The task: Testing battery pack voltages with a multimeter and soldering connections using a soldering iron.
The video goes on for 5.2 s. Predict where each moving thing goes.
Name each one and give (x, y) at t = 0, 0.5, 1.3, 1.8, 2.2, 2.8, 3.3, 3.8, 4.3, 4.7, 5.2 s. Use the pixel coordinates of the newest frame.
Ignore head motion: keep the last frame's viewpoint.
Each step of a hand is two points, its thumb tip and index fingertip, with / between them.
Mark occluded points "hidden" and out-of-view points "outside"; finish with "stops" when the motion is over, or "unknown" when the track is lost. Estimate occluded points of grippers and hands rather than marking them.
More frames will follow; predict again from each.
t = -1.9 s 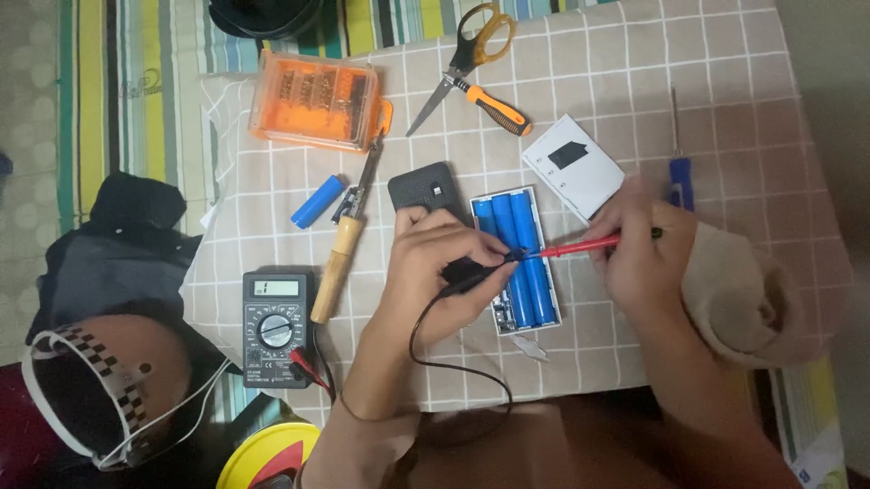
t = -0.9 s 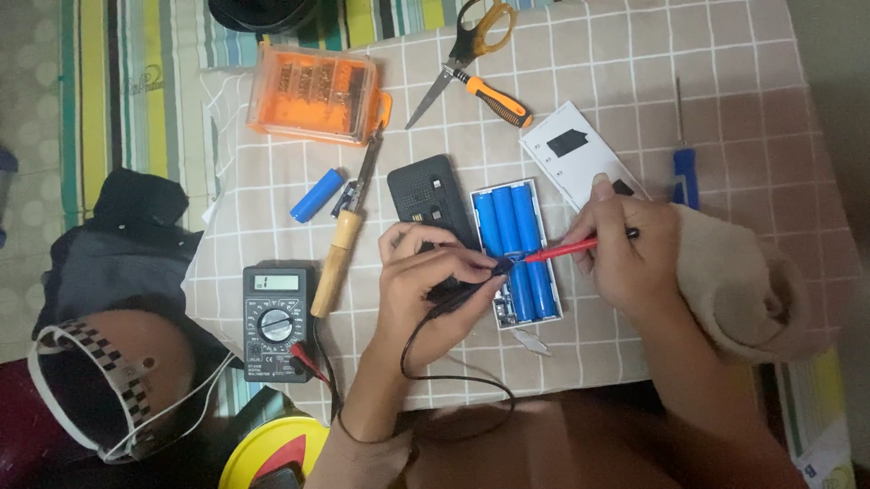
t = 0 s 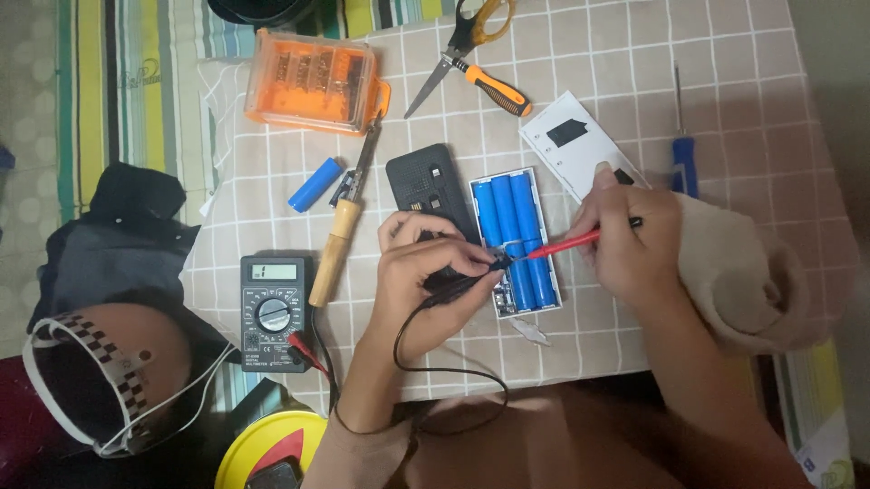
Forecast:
red multimeter probe: (575, 242) (576, 246) (576, 248) (574, 253) (575, 255) (574, 260) (574, 266) (575, 267) (605, 239) (596, 235) (595, 236)
black multimeter probe: (466, 283) (465, 286) (466, 287) (468, 289) (468, 290) (469, 295) (470, 300) (469, 303) (485, 271) stops
left hand: (499, 273)/(489, 278) (503, 280)/(487, 282) (499, 284)/(487, 287) (499, 291)/(487, 291) (500, 292)/(488, 292) (503, 299)/(489, 297) (505, 305)/(490, 300) (506, 310)/(489, 306) (523, 266)/(511, 263) stops
right hand: (603, 167)/(570, 232) (595, 171)/(569, 238) (597, 171)/(570, 240) (589, 178)/(569, 246) (588, 178)/(566, 245) (574, 184)/(566, 255) (569, 186)/(564, 256) (567, 191)/(561, 259) (616, 167)/(593, 233) (619, 164)/(588, 222) (629, 162)/(591, 227)

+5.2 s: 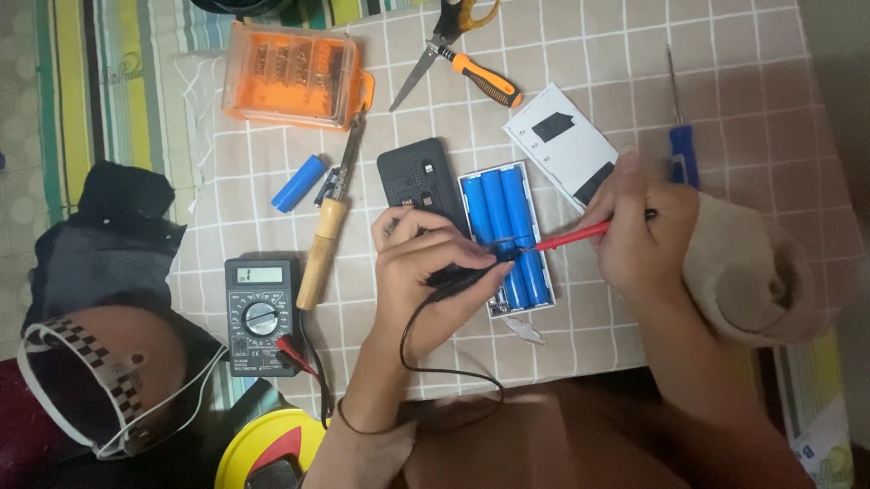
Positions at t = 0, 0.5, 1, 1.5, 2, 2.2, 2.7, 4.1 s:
red multimeter probe: (587, 232) (588, 237) (584, 241) (581, 249) (580, 250) (577, 229) (457, 275) (338, 371)
black multimeter probe: (472, 274) (472, 278) (471, 284) (471, 292) (470, 297) (457, 284) (403, 270) (354, 249)
left hand: (510, 263)/(497, 266) (510, 267)/(497, 270) (510, 275)/(497, 278) (508, 288)/(495, 289) (512, 300)/(494, 297) (499, 277)/(485, 266) (385, 284)/(403, 213) (339, 216)/(312, 199)
right hand: (622, 154)/(583, 222) (615, 158)/(584, 221) (613, 158)/(579, 227) (609, 154)/(584, 233) (597, 155)/(581, 234) (612, 177)/(565, 216) (462, 271)/(456, 217) (481, 270)/(487, 250)

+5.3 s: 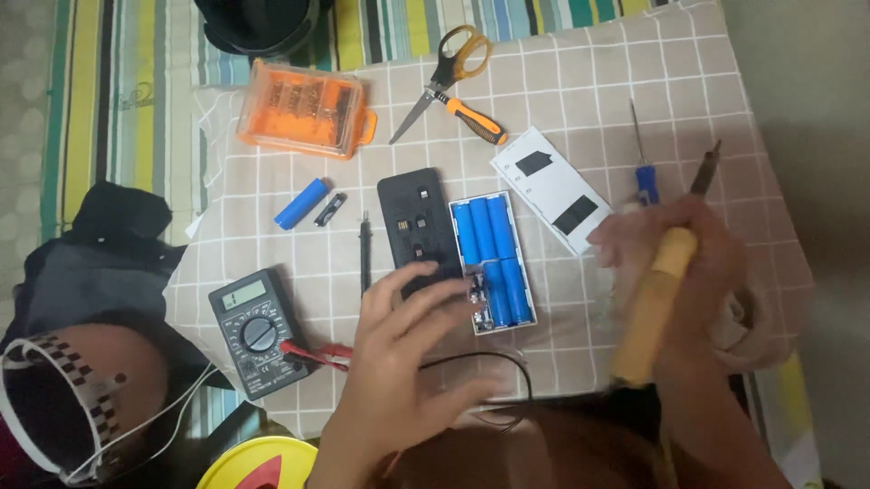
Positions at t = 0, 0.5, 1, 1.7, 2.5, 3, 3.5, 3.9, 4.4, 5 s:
soldering iron with wooden handle: (672, 258) (852, 200) (754, 195) (606, 188) (606, 189) (598, 189) (599, 188) stops
left hand: (508, 392)/(487, 305) (456, 419)/(426, 419) (449, 392)/(421, 371) (488, 307)/(447, 227) (470, 280)/(454, 204) (464, 271)/(449, 204) (463, 270)/(450, 207) (462, 271)/(451, 207) (470, 268)/(451, 204) (477, 269)/(452, 201)
right hand: (657, 221)/(629, 227) (853, 191)/(778, 191) (747, 236)/(734, 222) (497, 201)/(484, 193) (497, 205)/(505, 201) (492, 204)/(501, 200) (494, 205)/(502, 201) stops

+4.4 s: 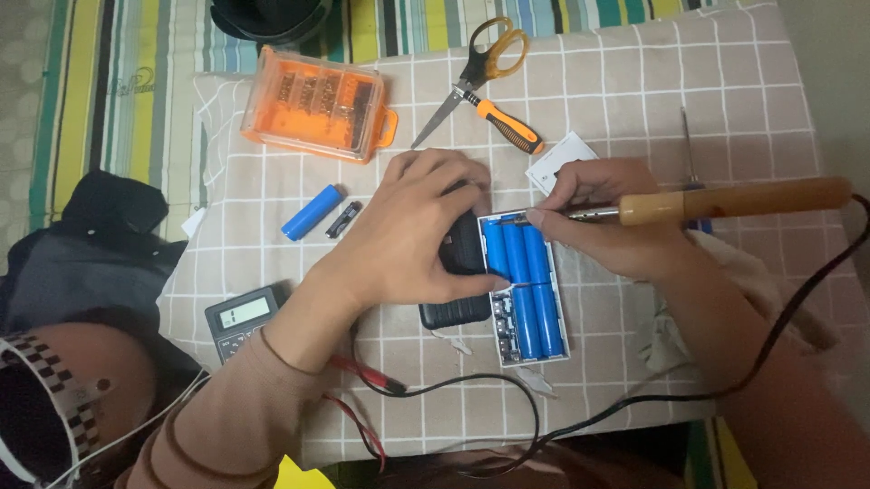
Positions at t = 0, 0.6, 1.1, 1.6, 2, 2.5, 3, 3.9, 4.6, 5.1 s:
soldering iron with wooden handle: (658, 208) (660, 207) (660, 206) (660, 206) (660, 205) (667, 201) (695, 186) (681, 194) (674, 197) (681, 196)
blue cylindrical battery cell: (311, 212) (311, 212) (311, 212) (311, 212) (311, 212) (311, 212) (311, 212) (311, 212) (313, 189) (486, 240)
blue cylindrical battery cell: (495, 251) (495, 251) (495, 251) (495, 251) (498, 253) (499, 252) (499, 221) (426, 151) (414, 183) (414, 183)
left hand: (503, 293)/(483, 220) (510, 295)/(483, 216) (502, 310)/(497, 216) (506, 298)/(491, 216) (510, 298)/(494, 213) (512, 295)/(502, 218) (500, 216)/(513, 207) (450, 151)/(401, 132) (341, 198)/(315, 186) (518, 262)/(494, 209)
right hand: (531, 218)/(542, 216) (532, 218)/(544, 218) (532, 219)/(546, 219) (531, 219)/(546, 220) (533, 217)/(544, 218) (535, 211)/(549, 215) (559, 193)/(565, 192) (549, 198)/(548, 192) (544, 201)/(543, 197) (545, 194)/(553, 196)

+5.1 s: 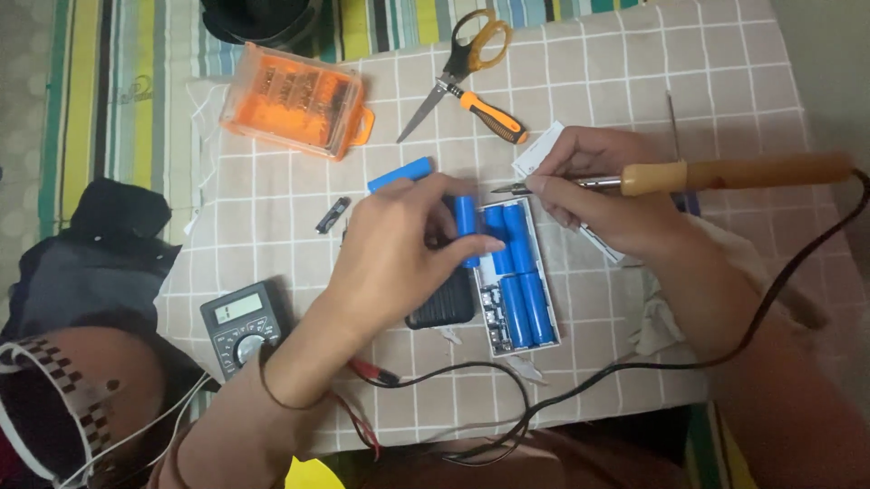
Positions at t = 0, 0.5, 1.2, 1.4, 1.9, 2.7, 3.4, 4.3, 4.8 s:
soldering iron with wooden handle: (662, 178) (663, 178) (660, 178) (660, 179) (658, 181) (636, 165) (663, 185) (643, 208) (641, 195)
blue cylindrical battery cell: (468, 228) (482, 247) (480, 240) (479, 238) (481, 238) (478, 235) (481, 231) (477, 236) (472, 238)
left hand: (502, 250)/(477, 198) (507, 307)/(480, 201) (505, 291)/(479, 199) (504, 280)/(480, 203) (505, 281)/(476, 203) (507, 281)/(480, 196) (508, 275)/(481, 196) (497, 285)/(485, 203) (494, 286)/(485, 206)
right hand: (528, 181)/(536, 184) (530, 184)/(532, 181) (528, 190)/(542, 196) (529, 192)/(542, 196) (526, 195)/(540, 200) (533, 191)/(543, 230) (559, 178)/(573, 221) (519, 201)/(540, 212) (522, 193)/(546, 211)

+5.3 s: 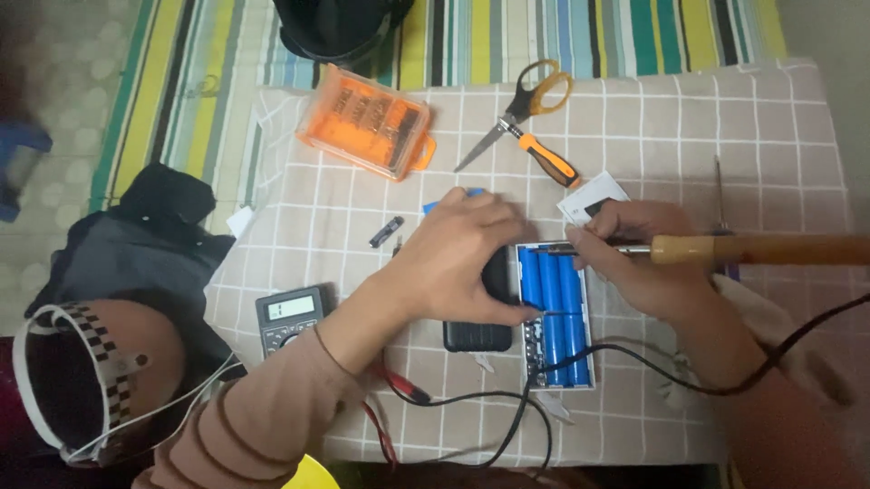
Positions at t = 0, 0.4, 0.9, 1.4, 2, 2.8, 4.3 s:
right hand: (567, 234)/(587, 258) (576, 226)/(591, 239) (571, 230)/(586, 242) (581, 231)/(593, 257) (574, 233)/(586, 252) (576, 233)/(587, 256) (582, 237)/(598, 260)

